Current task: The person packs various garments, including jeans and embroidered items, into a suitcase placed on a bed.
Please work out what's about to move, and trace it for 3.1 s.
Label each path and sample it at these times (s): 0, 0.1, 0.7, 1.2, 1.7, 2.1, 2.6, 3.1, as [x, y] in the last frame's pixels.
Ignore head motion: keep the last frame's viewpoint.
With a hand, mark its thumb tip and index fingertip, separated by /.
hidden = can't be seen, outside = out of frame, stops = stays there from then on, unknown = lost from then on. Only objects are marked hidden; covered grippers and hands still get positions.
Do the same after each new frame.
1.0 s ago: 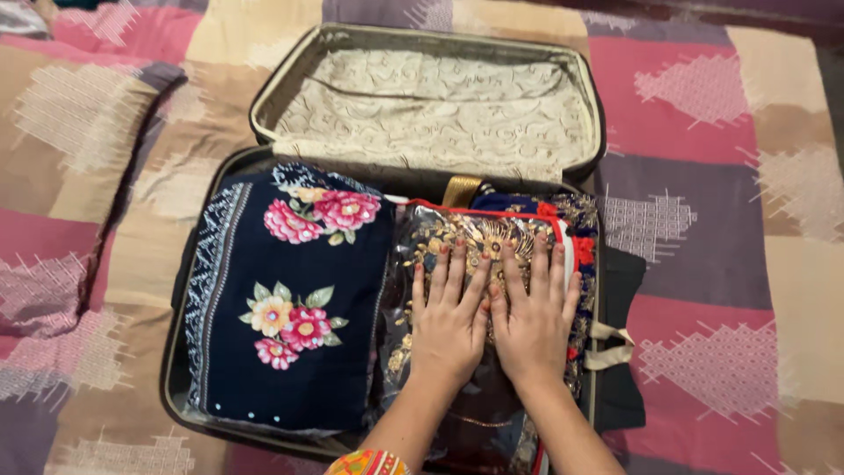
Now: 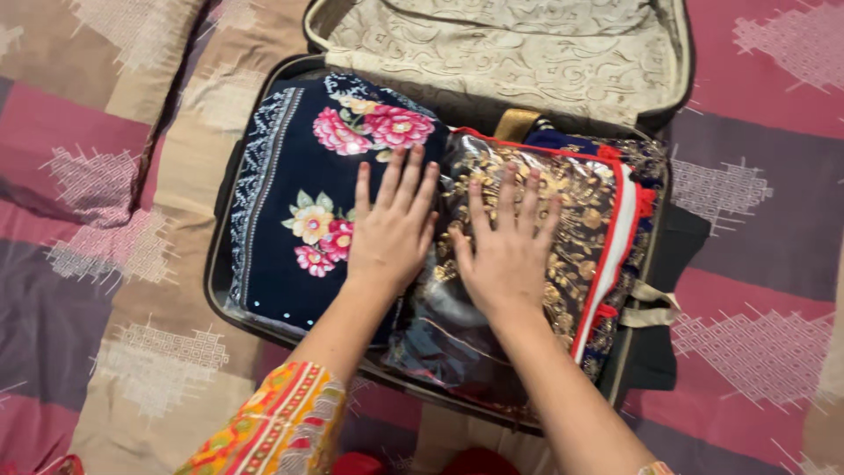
navy floral folded garment: [332, 208] [332, 208] [321, 210] [308, 216] [309, 212] [302, 203] [294, 190] [312, 193]
left hand: [432, 214]/[428, 160] [430, 216]/[427, 164] [308, 191]/[292, 139] [298, 196]/[286, 145] [249, 144]/[242, 150] [266, 121]/[253, 143] [292, 127]/[273, 88] [311, 133]/[296, 91]
right hand: [453, 229]/[474, 177] [455, 234]/[472, 182] [312, 184]/[338, 130] [297, 207]/[315, 157] [279, 173]/[296, 122] [280, 166]/[297, 118] [294, 163]/[301, 107] [461, 194]/[488, 143]

